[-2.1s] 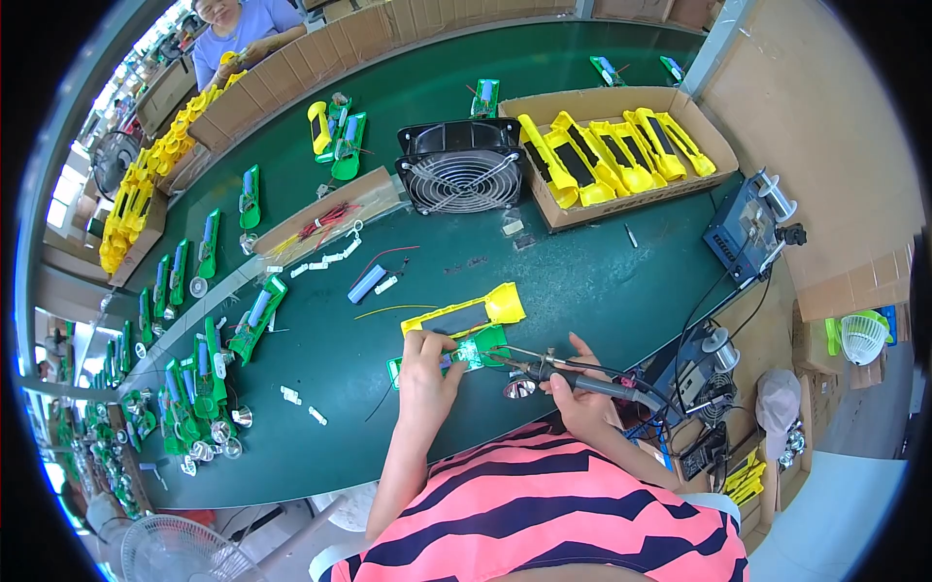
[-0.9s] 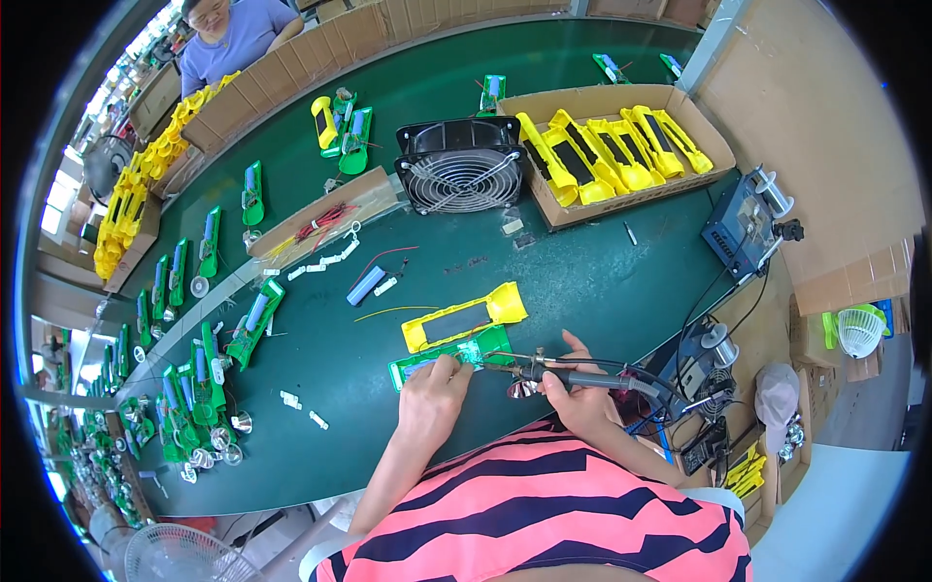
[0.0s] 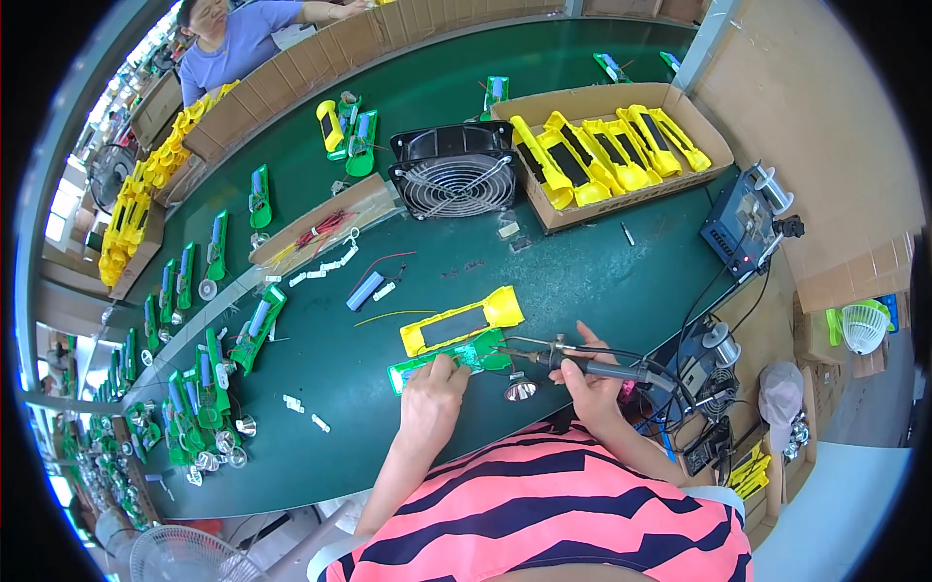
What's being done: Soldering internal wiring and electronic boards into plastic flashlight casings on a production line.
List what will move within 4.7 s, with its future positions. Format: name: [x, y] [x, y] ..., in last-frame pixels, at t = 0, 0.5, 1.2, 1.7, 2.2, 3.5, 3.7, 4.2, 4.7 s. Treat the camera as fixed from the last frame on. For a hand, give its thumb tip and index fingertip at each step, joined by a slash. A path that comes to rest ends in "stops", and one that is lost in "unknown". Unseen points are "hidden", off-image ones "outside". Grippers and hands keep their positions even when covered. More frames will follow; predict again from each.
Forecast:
soldering iron: [594, 368] [631, 347] [643, 163] [619, 164] [637, 155] [552, 354] [537, 368] [534, 353] [534, 357]
yellow flashlight casing half: [460, 323] [460, 323] [450, 328] [186, 227] [214, 223] stops
green flashlight casing half with battery and board: [453, 361] [462, 356] [466, 344] [202, 211] [229, 222] stops
yellow flashlight casing half: hidden hidden hidden hidden hidden [500, 330] [481, 364] [472, 368] [472, 369]
green flashlight casing half with battery and board: [217, 244] [217, 244] [217, 244] [217, 244] [224, 234] [461, 404] [446, 411] stops
left hand: [456, 388]/[462, 373] [451, 371]/[453, 359] [434, 374]/[416, 361] [204, 248]/[184, 250] [235, 242]/[239, 228] [476, 410]/[479, 400] [435, 377]/[432, 365] [436, 376]/[438, 376] [437, 377]/[439, 376]
right hand: [560, 363]/[566, 352] [620, 349]/[627, 330] [611, 189]/[631, 141] [619, 184]/[611, 143] [636, 157]/[632, 132] [548, 362]/[546, 338] [531, 379]/[528, 358] [514, 362]/[514, 352] [510, 367]/[509, 356]

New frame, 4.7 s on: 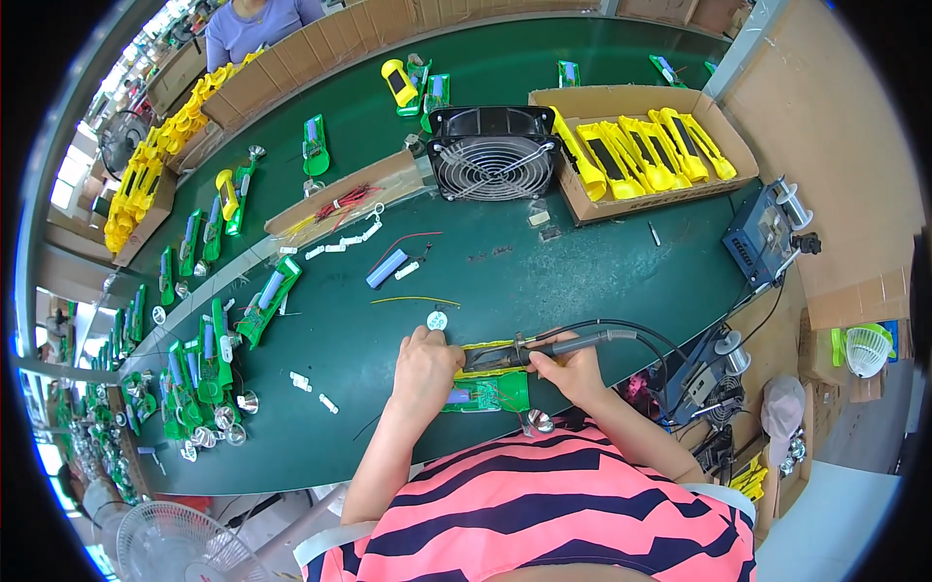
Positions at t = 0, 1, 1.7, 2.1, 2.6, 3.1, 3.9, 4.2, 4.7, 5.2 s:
soldering iron: [553, 349] [568, 352] [568, 348] [564, 348] [539, 359] [582, 336] [581, 350] [542, 371] [513, 375] [525, 349]
yellow flashlight casing half: [489, 358] [500, 355] [501, 354] [498, 354] [468, 362] [468, 364] [466, 364] [466, 365] [468, 364] [470, 341]
left hand: [452, 363]/[455, 363] [448, 361]/[449, 361] [463, 367]/[468, 357] [494, 396]/[498, 391] [484, 371]/[486, 367] [480, 369]/[478, 369] [479, 367]/[479, 367] [478, 366]/[479, 367] [480, 374]/[476, 367] [476, 382]/[470, 378]
right hand: [528, 358]/[528, 347] [553, 378]/[559, 339] [555, 371]/[558, 335] [551, 370]/[557, 333] [528, 373]/[528, 340] [562, 346]/[561, 335] [561, 360]/[561, 348] [522, 406]/[537, 356] [505, 416]/[512, 360] [517, 389]/[519, 328]

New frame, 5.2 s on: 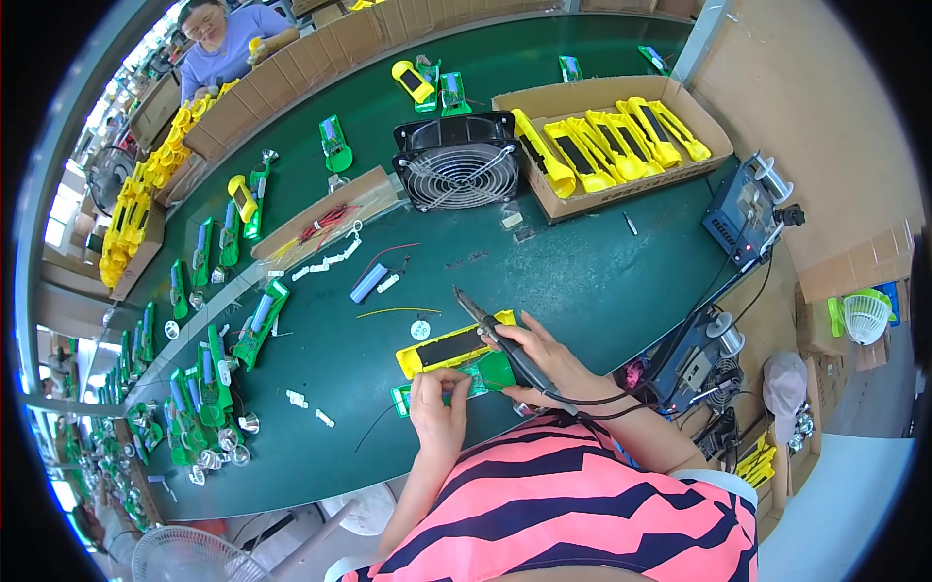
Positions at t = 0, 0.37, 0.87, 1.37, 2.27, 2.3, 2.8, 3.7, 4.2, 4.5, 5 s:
soldering iron: [510, 348] [560, 387] [567, 392] [565, 392] [577, 393] [578, 394] [575, 396] [573, 390] [589, 378] [609, 363] [660, 325]
green flashlight casing half with battery and board: [454, 383] [455, 381] [455, 383] [454, 382] [454, 381] [454, 381] [454, 380] [457, 380] [459, 381] [463, 376] [477, 378]
right hand: [506, 388]/[501, 328] [534, 392]/[534, 369] [540, 393]/[547, 382] [537, 395]/[541, 383] [547, 395]/[552, 385] [547, 396]/[551, 386] [545, 399]/[548, 386] [543, 394]/[546, 384] [565, 379]/[568, 366] [589, 365]/[592, 345] [646, 323]/[651, 307]

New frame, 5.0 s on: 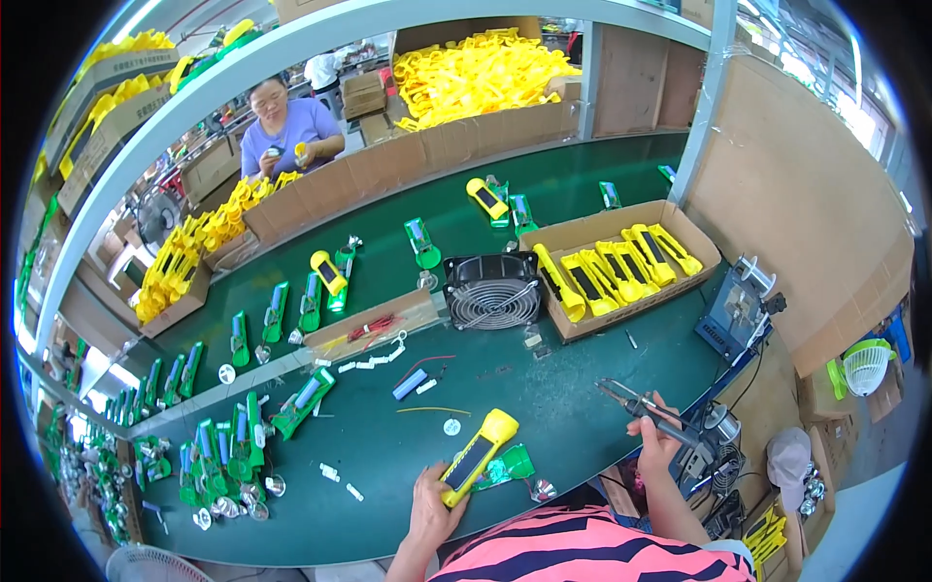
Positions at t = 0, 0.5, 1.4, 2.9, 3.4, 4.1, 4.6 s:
soldering iron: [655, 418] [701, 307] [665, 256] [569, 447] [554, 462] [545, 440] [545, 442]
yellow flashlight casing half: [476, 457] [284, 269] [326, 278] stops
green flashlight casing half with battery and board: [495, 471] [304, 266] [339, 276] stops
yellow flashlight casing half: hidden hidden hidden [522, 426] [502, 456] stops
green flashlight casing half with battery and board: [274, 313] hidden hidden [475, 484] [485, 477] stops
left hand: [462, 496]/[444, 482] [289, 307]/[266, 298] [284, 307]/[272, 296] [509, 487]/[513, 478] [457, 465]/[459, 463] stops
right hand: [643, 418]/[647, 404] [684, 298]/[687, 284] [666, 271]/[665, 241] [563, 454]/[563, 437] [549, 471]/[542, 454] [527, 448]/[525, 443] [530, 453]/[527, 446]

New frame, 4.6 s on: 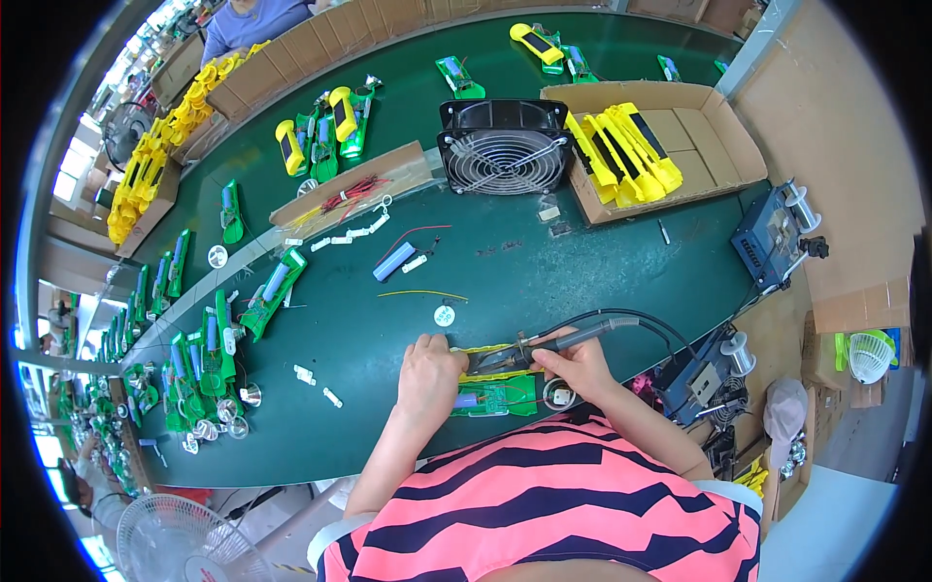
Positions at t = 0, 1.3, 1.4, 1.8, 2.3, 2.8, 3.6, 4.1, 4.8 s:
soldering iron: [555, 343] [580, 352] [581, 350] [579, 352] [589, 346] [586, 332] [574, 368] [541, 366] [592, 388]
yellow flashlight casing half: [498, 359] [503, 361] [503, 359] [503, 357] [476, 355] [475, 354] [475, 352] [480, 345] [479, 323]
green flashlight casing half with battery and board: [484, 397] [484, 397] [484, 397] [484, 397] [484, 397] [484, 397] [484, 397] [491, 383] [480, 362]
left hand: [454, 367]/[457, 366] [447, 368]/[449, 363] [450, 376]/[450, 366] [502, 396]/[510, 385] [486, 363]/[491, 358] [485, 361]/[486, 357] [483, 360]/[486, 354] [463, 391]/[452, 386] [479, 376]/[476, 372]
right hand: [535, 355]/[533, 346] [561, 377]/[553, 343] [562, 376]/[555, 341] [558, 375]/[559, 335] [561, 359]/[566, 338] [564, 343]/[561, 332] [555, 383]/[559, 351] [528, 398]/[531, 345] [564, 389]/[569, 377]

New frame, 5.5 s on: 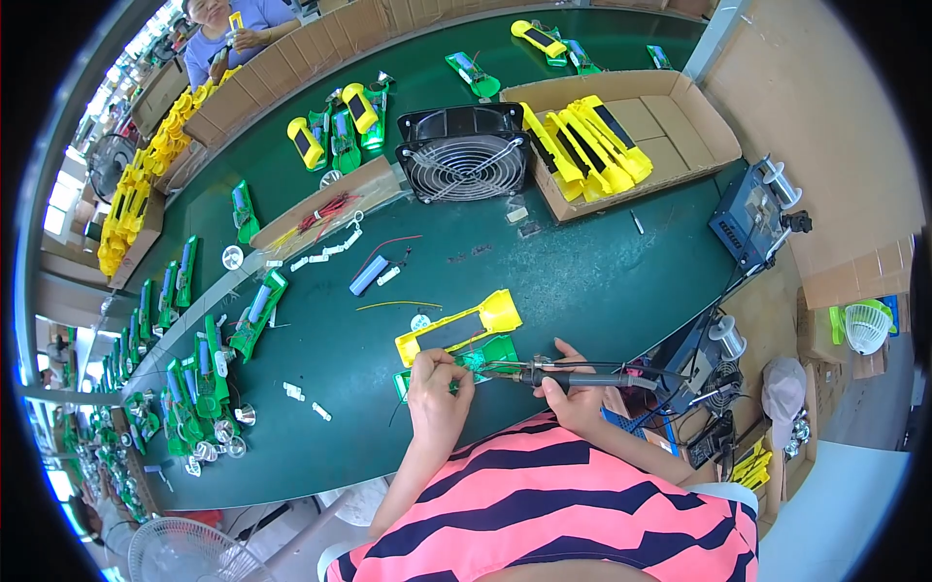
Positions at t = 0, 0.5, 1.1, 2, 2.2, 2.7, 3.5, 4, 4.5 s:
soldering iron: [571, 378] [569, 380] [577, 380] [579, 377] [581, 375] [576, 374] [597, 366] [688, 243] [680, 171]
yellow flashlight casing half: [457, 329] [457, 329] [457, 329] [457, 329] [457, 329] [457, 329] [457, 329] [451, 333] [286, 212]
green flashlight casing half with battery and board: [457, 367] [456, 366] [458, 366] [457, 367] [459, 366] [459, 366] [460, 362] [465, 364] [319, 209]
left hand: [462, 378]/[457, 378] [462, 378]/[457, 378] [462, 377]/[458, 375] [455, 395]/[461, 380] [462, 393]/[469, 378] [461, 396]/[470, 379] [466, 388]/[469, 372] [397, 369]/[397, 354] [287, 274]/[250, 253]
right hand: [540, 380]/[546, 367] [541, 382]/[545, 369] [549, 380]/[550, 368] [554, 379]/[556, 366] [556, 376]/[557, 366] [546, 377]/[549, 366] [573, 365]/[575, 350] [671, 236]/[682, 217] [649, 181]/[664, 147]

